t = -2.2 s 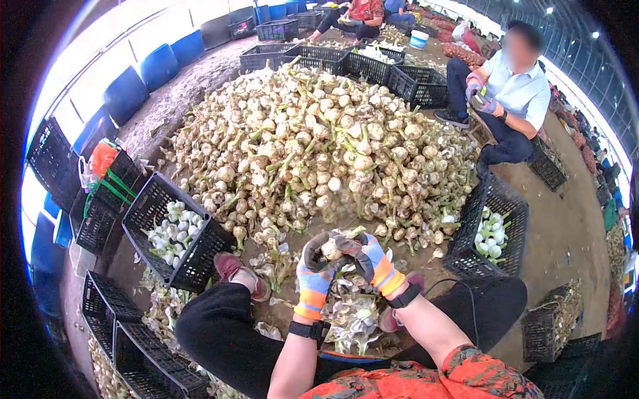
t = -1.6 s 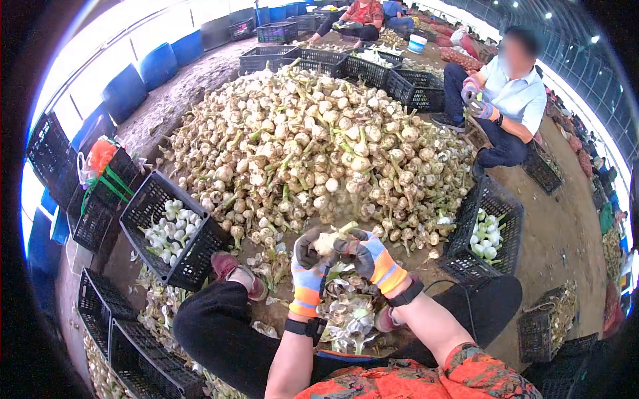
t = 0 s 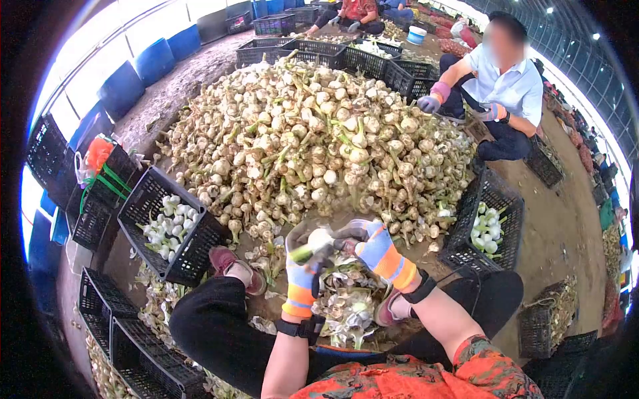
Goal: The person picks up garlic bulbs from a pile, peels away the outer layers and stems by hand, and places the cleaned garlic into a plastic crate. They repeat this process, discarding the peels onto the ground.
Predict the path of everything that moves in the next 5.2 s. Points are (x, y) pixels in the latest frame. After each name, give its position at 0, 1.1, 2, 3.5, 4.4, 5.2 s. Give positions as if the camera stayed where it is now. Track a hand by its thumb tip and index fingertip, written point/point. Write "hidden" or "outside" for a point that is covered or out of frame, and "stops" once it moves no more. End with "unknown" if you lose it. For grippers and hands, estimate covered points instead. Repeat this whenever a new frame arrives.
garlic bulb with stem: (319, 240) (281, 232) hidden hidden hidden hidden
garlic bulb with stem: hidden hidden (327, 232) (322, 232) (309, 245) (316, 242)
left hand: (327, 249)/(305, 227) (265, 241)/(270, 228) (327, 241)/(315, 224) (311, 241)/(308, 226) (312, 242)/(301, 229) (298, 242)/(304, 233)
right hand: (343, 243)/(335, 231) (335, 257)/(334, 256) (339, 224)/(332, 221) (340, 234)/(336, 223) (335, 241)/(332, 231) (336, 247)/(328, 226)

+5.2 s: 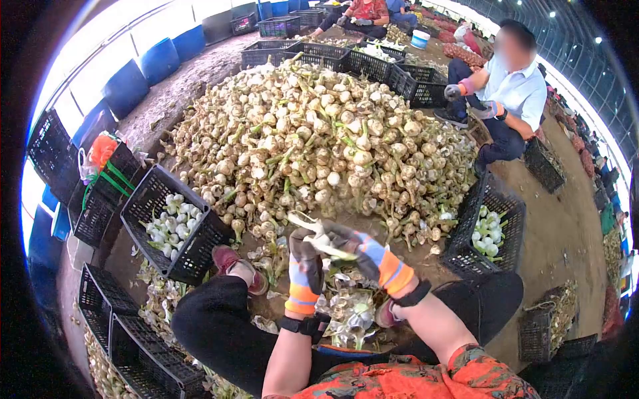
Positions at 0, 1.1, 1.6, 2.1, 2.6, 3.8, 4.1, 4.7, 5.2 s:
garlic bulb with stem: (321, 240) (341, 237) (340, 241) (345, 237) (351, 235) (330, 256) (210, 195) hidden hidden
left hand: (303, 241)/(309, 232) (334, 248)/(324, 240) (328, 243)/(326, 244) (339, 247)/(326, 234) (326, 239)/(316, 228) (336, 250)/(332, 239) (219, 221)/(232, 207) (329, 234)/(316, 216) (334, 247)/(320, 227)
right hand: (341, 246)/(332, 226) (350, 251)/(348, 229) (348, 251)/(352, 232) (352, 248)/(353, 235) (360, 248)/(352, 241) (346, 259)/(340, 253) (390, 227)/(388, 222) (345, 224)/(337, 219) (339, 230)/(336, 220)

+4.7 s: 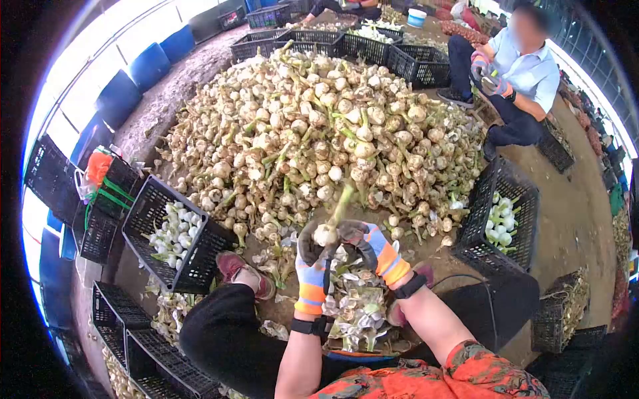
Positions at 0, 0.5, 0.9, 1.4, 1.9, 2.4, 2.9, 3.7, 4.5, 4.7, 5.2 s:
garlic bulb with stem: (326, 234) (329, 252) (329, 249) (331, 243) (329, 255) (330, 264) (322, 250) hidden hidden hidden hidden
garlic bulb with stem: hidden hidden hidden hidden hidden hidden hidden (379, 230) (324, 255) stops
left hand: (330, 244)/(315, 225) (334, 263)/(318, 243) (338, 260)/(318, 239) (336, 253)/(318, 232) (342, 262)/(326, 239) (351, 281)/(328, 237) (305, 254)/(312, 243) (312, 238)/(306, 227) (312, 258)/(310, 244) (327, 262)/(309, 243) (335, 260)/(321, 235)
right hand: (347, 232)/(339, 226) (340, 244)/(336, 232) (346, 253)/(336, 235) (351, 249)/(357, 234) (368, 254)/(356, 243) (366, 246)/(365, 228) (359, 243)/(353, 236) (380, 231)/(375, 229) (331, 253)/(329, 240) (336, 260)/(332, 246) (359, 255)/(353, 241)

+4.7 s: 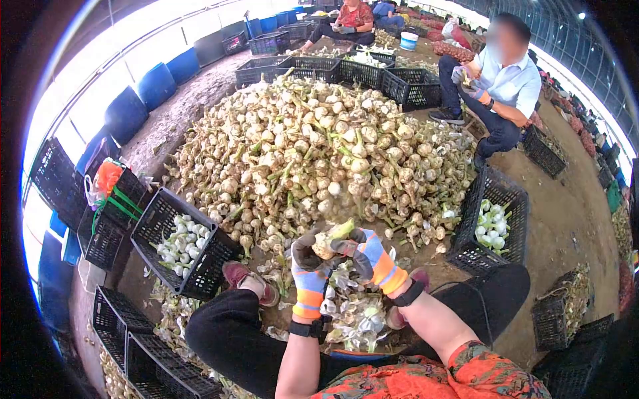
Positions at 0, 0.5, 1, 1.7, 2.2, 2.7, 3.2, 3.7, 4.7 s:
garlic bulb with stem: hidden hidden hidden hidden hidden (359, 148) (314, 215) (322, 234) (315, 232)
left hand: (327, 252)/(312, 236) (334, 249)/(322, 230) (344, 262)/(332, 235) (322, 248)/(313, 240) (297, 242)/(302, 231) (257, 232)/(265, 219) (320, 226)/(308, 212) (331, 245)/(310, 227) (311, 238)/(303, 224)
right hand: (335, 246)/(331, 237) (355, 247)/(350, 236) (377, 237)/(377, 225) (343, 263)/(342, 244) (368, 262)/(371, 257) (352, 150)/(356, 146) (335, 211)/(330, 202) (337, 227)/(332, 219) (340, 232)/(333, 224)

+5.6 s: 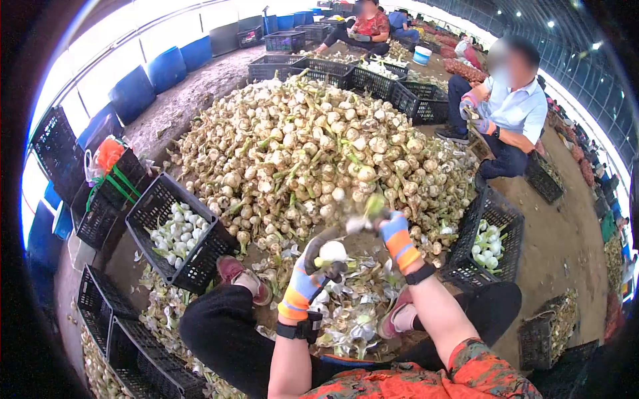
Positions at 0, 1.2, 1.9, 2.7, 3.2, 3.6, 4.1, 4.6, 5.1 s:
garlic bulb with stem: (332, 254) (322, 244) hidden hidden hidden hidden hidden hidden hidden
garlic bulb with stem: hidden hidden (370, 170) (329, 241) (331, 240) (329, 244) (334, 260) (336, 261) (335, 236)
left hand: (341, 267)/(335, 237) (304, 244)/(314, 232) (226, 234)/(239, 212) (332, 244)/(321, 224) (325, 248)/(324, 224) (320, 244)/(316, 231) (350, 273)/(327, 235) (356, 276)/(331, 243) (322, 244)/(314, 234)
right hand: (375, 220)/(371, 213) (349, 236)/(353, 215) (362, 176)/(371, 166) (338, 230)/(336, 223) (359, 245)/(353, 225) (354, 248)/(351, 231) (388, 225)/(388, 220) (358, 257)/(354, 246) (358, 239)/(363, 229)

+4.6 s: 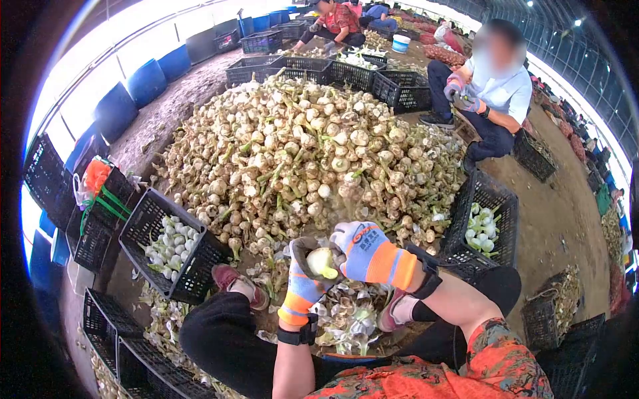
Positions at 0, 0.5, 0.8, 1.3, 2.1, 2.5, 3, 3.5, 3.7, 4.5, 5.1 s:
garlic bulb with stem: (321, 261) (320, 236) (332, 241) (371, 248) hidden hidden hidden hidden hidden hidden hidden
garlic bulb with stem: hidden hidden hidden hidden (378, 226) (359, 236) (353, 243) (349, 245) (346, 243) (343, 256) (346, 259)
left hand: (344, 275)/(315, 243) (306, 246)/(299, 236) (313, 246)/(310, 232) (339, 239)/(338, 228) (359, 245)/(346, 228) (369, 247)/(352, 222) (363, 254)/(344, 229) (356, 254)/(342, 234) (353, 251)/(340, 231) (344, 259)/(339, 240) (362, 271)/(347, 236)
right hand: (343, 256)/(339, 245) (344, 236)/(348, 226) (367, 229)/(376, 219) (383, 240)/(372, 233) (396, 217)/(388, 221) (375, 228)/(369, 220) (366, 236)/(363, 229) (367, 238)/(360, 230) (366, 244)/(359, 233) (385, 229)/(381, 223) (366, 252)/(359, 241)

